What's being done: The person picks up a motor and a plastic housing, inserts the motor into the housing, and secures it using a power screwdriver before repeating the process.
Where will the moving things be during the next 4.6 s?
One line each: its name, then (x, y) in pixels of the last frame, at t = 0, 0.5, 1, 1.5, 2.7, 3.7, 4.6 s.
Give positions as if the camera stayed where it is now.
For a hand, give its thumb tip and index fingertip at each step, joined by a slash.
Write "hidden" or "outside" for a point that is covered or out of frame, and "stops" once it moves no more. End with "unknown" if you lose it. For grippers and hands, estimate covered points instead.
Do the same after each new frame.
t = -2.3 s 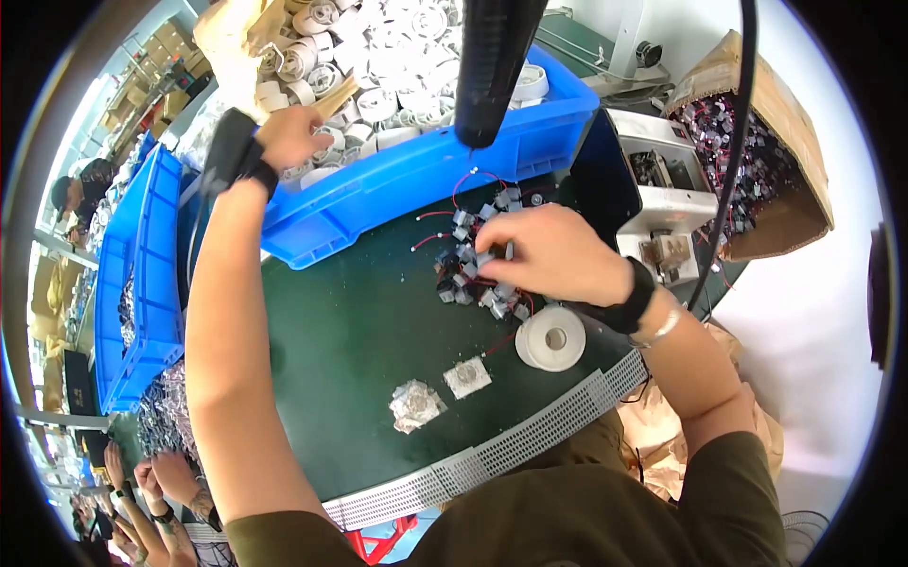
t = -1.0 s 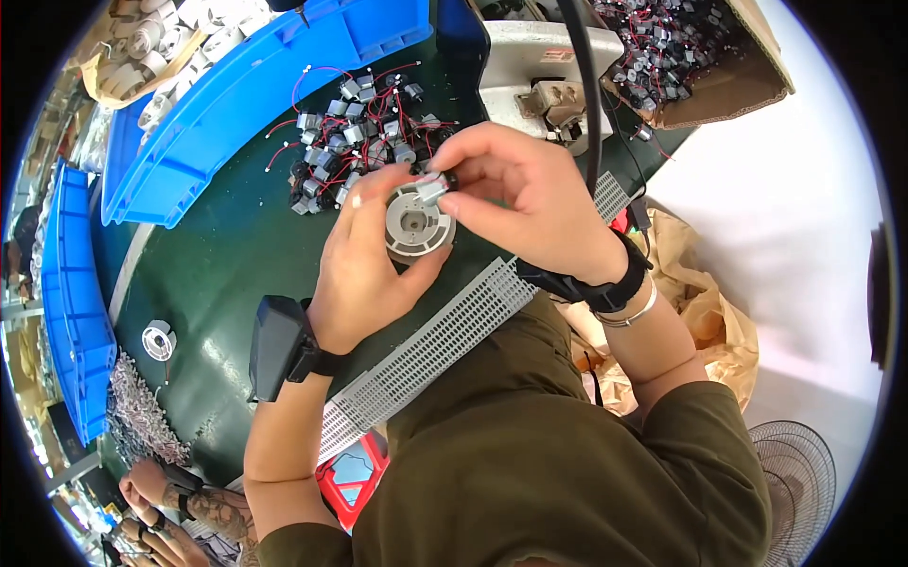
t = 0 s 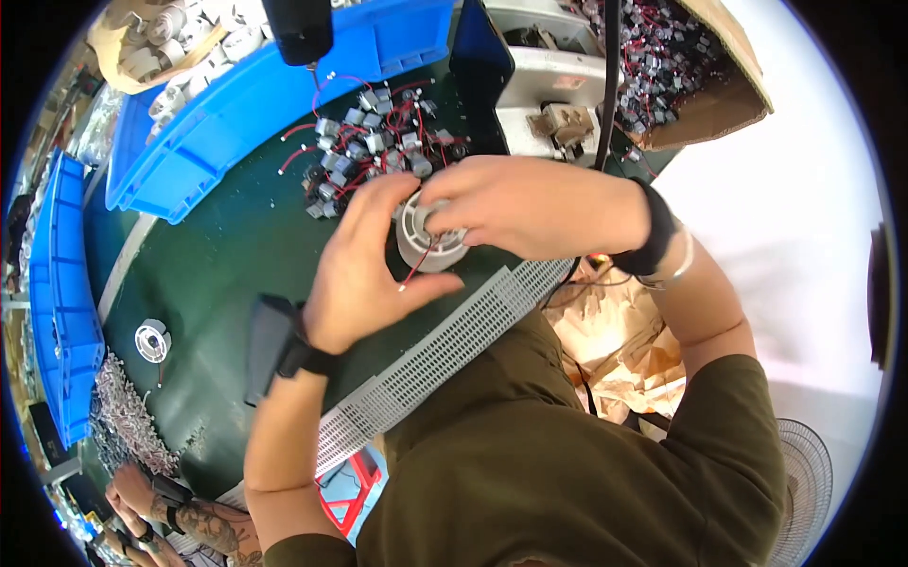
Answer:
black power screwdriver: (299, 28) outside (643, 95) (632, 104) (548, 99) (561, 60) outside
round white plastic housing: (431, 228) (434, 228) (410, 231) (409, 237) (440, 228) (463, 219) (147, 314)
small grey motor with red wire: (433, 224) (435, 228) (412, 232) (411, 239) (441, 228) (463, 219) (146, 314)
left hand: (447, 275)/(420, 187) (439, 259)/(438, 225) (416, 262)/(418, 225) (415, 268)/(420, 230) (443, 260)/(438, 225) (464, 256)/(453, 222) (161, 303)/(120, 285)

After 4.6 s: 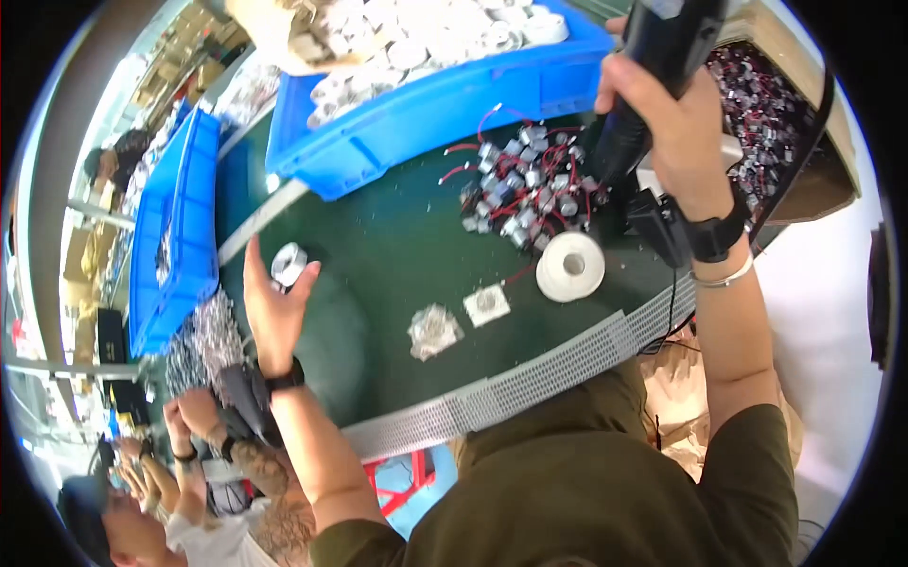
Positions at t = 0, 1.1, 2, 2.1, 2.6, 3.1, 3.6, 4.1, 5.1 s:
black power screwdriver: (655, 71) outside outside outside outside outside outside (698, 32) (767, 186)
round white plastic housing: hidden hidden (363, 40) (473, 147) (577, 270) (579, 280) (588, 261) (599, 266) (560, 266)
small grey motor with red wire: hidden (588, 209) (637, 241) (658, 232) (607, 250) (590, 268) (589, 263) (597, 267) (558, 268)
left hand: (309, 258)/(271, 230) (444, 70)/(436, 73) (388, 56)/(358, 22) (497, 173)/(461, 107) (580, 301)/(565, 242) (592, 289)/(588, 239) (582, 306)/(576, 270) (593, 300)/(598, 267) (553, 299)/(565, 265)
right hand: (623, 65)/(620, 35) (597, 222)/(591, 191) (644, 254)/(637, 225) (663, 246)/(661, 218) (616, 265)/(610, 230) (590, 276)/(594, 246) (633, 127)/(652, 71) (672, 22)/outside (751, 153)/(764, 112)

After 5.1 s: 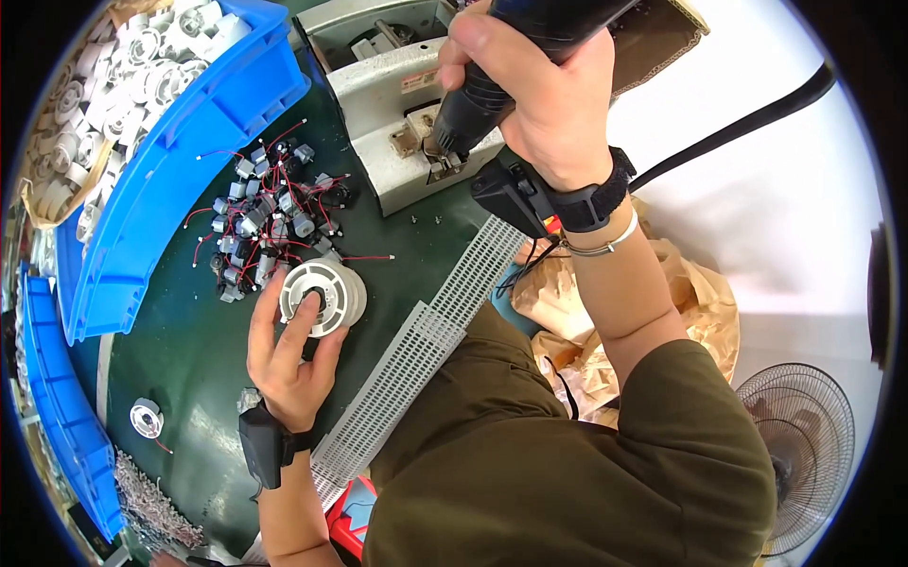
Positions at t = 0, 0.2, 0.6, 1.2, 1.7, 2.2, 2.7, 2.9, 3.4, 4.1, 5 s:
black power screwdriver: (511, 60) (510, 66) (551, 80) (515, 72) (563, 87) (346, 172) (343, 172) (319, 173) (351, 104) (138, 72) (138, 72)
round white plastic housing: (315, 295) (316, 296) (317, 295) (317, 297) (322, 294) (334, 282) (338, 284) (338, 284) (348, 287) (137, 391) (134, 401)
small grey motor with red wire: (314, 298) (314, 299) (315, 297) (315, 298) (316, 298) (322, 293) (325, 294) (324, 294) (333, 294) (136, 392) hidden
left hand: (333, 328)/(313, 295) (333, 327)/(313, 294) (335, 324)/(316, 293) (333, 326)/(314, 296) (338, 320)/(316, 291) (348, 309)/(326, 290) (352, 314)/(329, 290) (352, 314)/(329, 290) (361, 321)/(336, 295) (141, 382)/(127, 375) (166, 173)/(155, 140)
right hand: (441, 30)/outside (445, 35)/outside (510, 49)/outside (462, 36)/outside (524, 66)/(506, 90) (188, 222)/(185, 78) (199, 231)/(207, 97) (195, 232)/(204, 124) (243, 278)/(202, 152) (256, 212)/(237, 229) (326, 192)/(308, 182)

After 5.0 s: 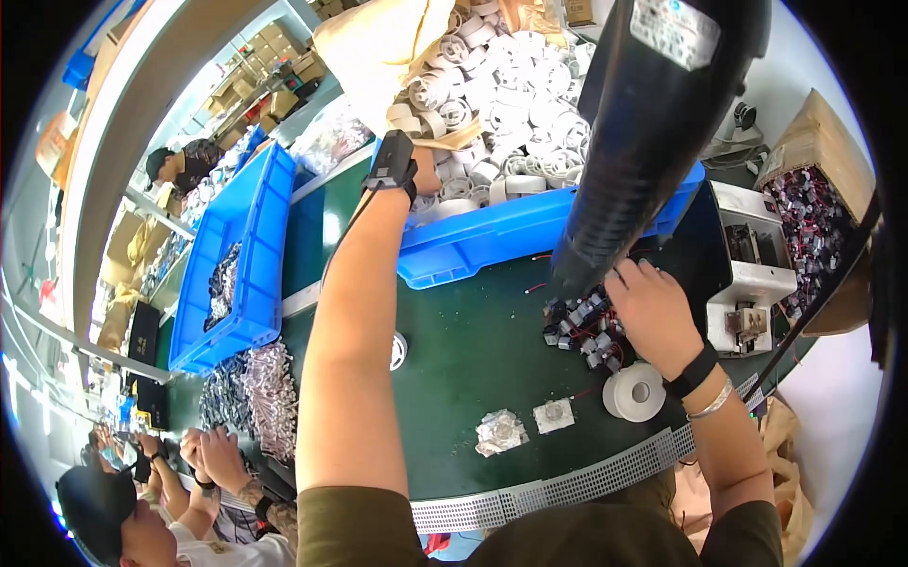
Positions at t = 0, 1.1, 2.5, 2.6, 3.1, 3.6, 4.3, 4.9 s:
black power screwdriver: (645, 135) (645, 135) (645, 135) (645, 135) (645, 135) (690, 201) (782, 279) (789, 306)
small grey motor with red wire: hidden (670, 315) (613, 392) (611, 393) (611, 378) (606, 377) (583, 380) (585, 380)
left hand: (447, 183)/(444, 146) (604, 397)/(611, 345) (608, 412)/(615, 363) (606, 412)/(616, 361) (596, 417)/(607, 368) (597, 405)/(610, 386) (582, 406)/(599, 386) (587, 406)/(598, 384)
right hand: (624, 306)/(616, 291) (666, 330)/(656, 287) (627, 400)/(619, 395) (633, 401)/(624, 397) (639, 315)/(649, 260) (723, 169)/(720, 119) (785, 280)/(800, 226) (782, 309)/(776, 308)

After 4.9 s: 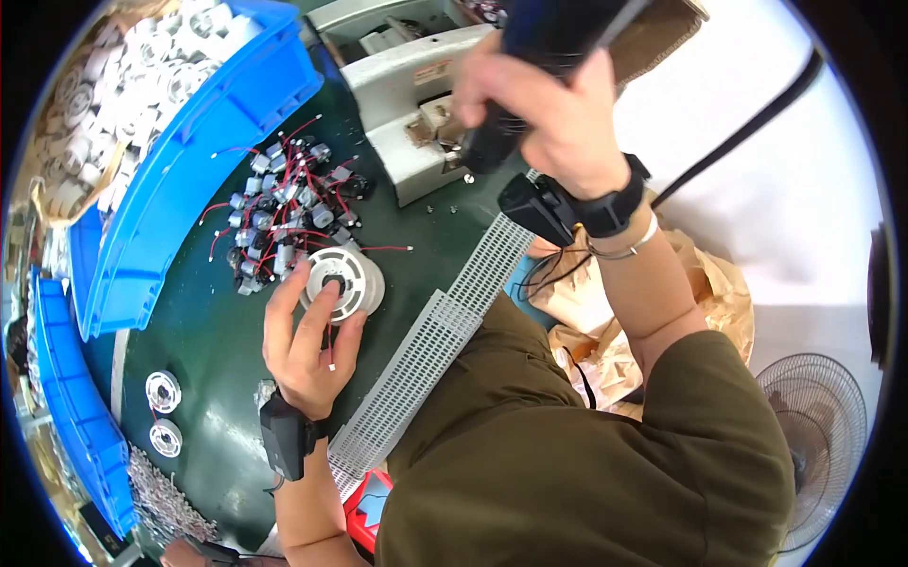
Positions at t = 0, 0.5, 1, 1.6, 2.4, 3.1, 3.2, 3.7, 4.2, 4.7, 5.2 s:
black power screwdriver: (536, 64) (381, 86) (378, 94) (315, 100) (193, 58) stops
round white plastic housing: (336, 282) (352, 276) (358, 279) (355, 276) (150, 378) (148, 407) stops
round white plastic housing: hidden hidden hidden hidden hidden hidden hidden (88, 205) (346, 277) (341, 285) (346, 278)
small grey motor with red wire: (333, 285) (341, 282) (345, 283) (346, 279) (149, 380) (148, 395) (147, 397) (147, 408) stops
small grey motor with red wire: hidden hidden hidden hidden hidden (236, 194) (249, 187) (344, 144) (351, 191) (340, 233) (344, 276)
left hand: (347, 311)/(329, 286) (371, 305)/(345, 283) (376, 307)/(349, 283) (376, 307)/(351, 279) (167, 379)/(130, 373) (132, 183)/(125, 164) (134, 159)/(125, 138) (89, 212)/(81, 194) (331, 283)/(309, 253) (379, 328)/(298, 238) (381, 289)/(282, 239)
right hand: (484, 60)/(472, 63) (192, 232)/(179, 78) (229, 215)/(223, 198) (219, 261)/(178, 172) (247, 213)/(231, 215) (246, 207)/(229, 185) (260, 195)/(239, 182) (335, 168)/(322, 134) (349, 220)/(335, 177) (355, 250)/(333, 212) (350, 292)/(343, 264)

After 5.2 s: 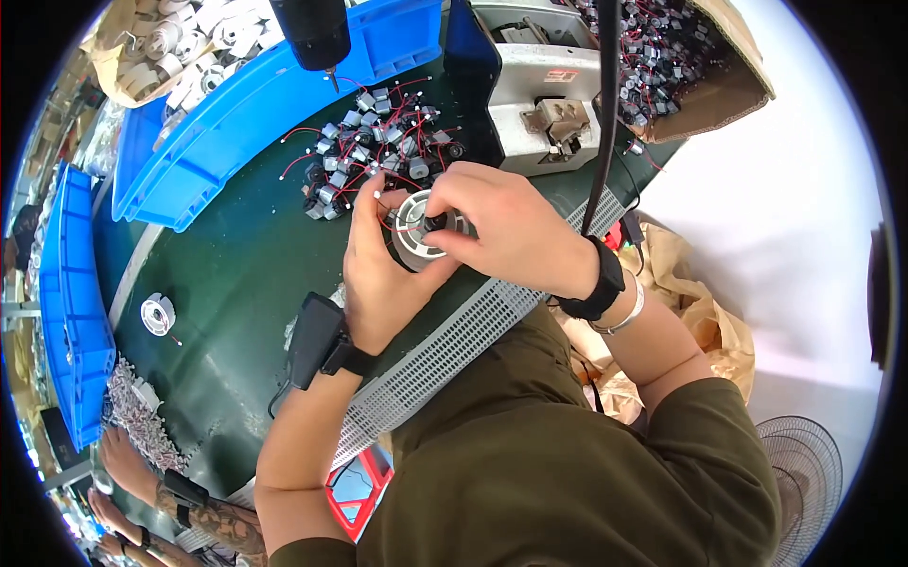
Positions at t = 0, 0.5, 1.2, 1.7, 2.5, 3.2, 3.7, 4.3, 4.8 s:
black power screwdriver: (315, 31) (315, 31) (636, 62) (630, 76) (648, 82) (677, 98) (579, 78) (594, 87) (554, 78)
round white plastic housing: (428, 227) (424, 237) (417, 224) (411, 236) (412, 234) (419, 229) (430, 226) stops
small grey motor with red wire: (434, 221) (425, 223) (414, 225) (406, 236) (406, 236) (417, 230) (429, 228) stops
left hand: (454, 248)/(381, 171) (438, 270)/(430, 226) (409, 257)/(415, 222) (407, 266)/(409, 231) (408, 267)/(410, 228) (422, 264)/(422, 228) (440, 258)/(430, 226) (439, 273)/(418, 228) (437, 253)/(424, 227)
right hand: (434, 238)/(439, 209) outside outside (627, 33)/(642, 35) (631, 51)/(655, 32) (684, 64)/(650, 36) (540, 33)/(490, 49) (476, 48)/outside (440, 78)/outside

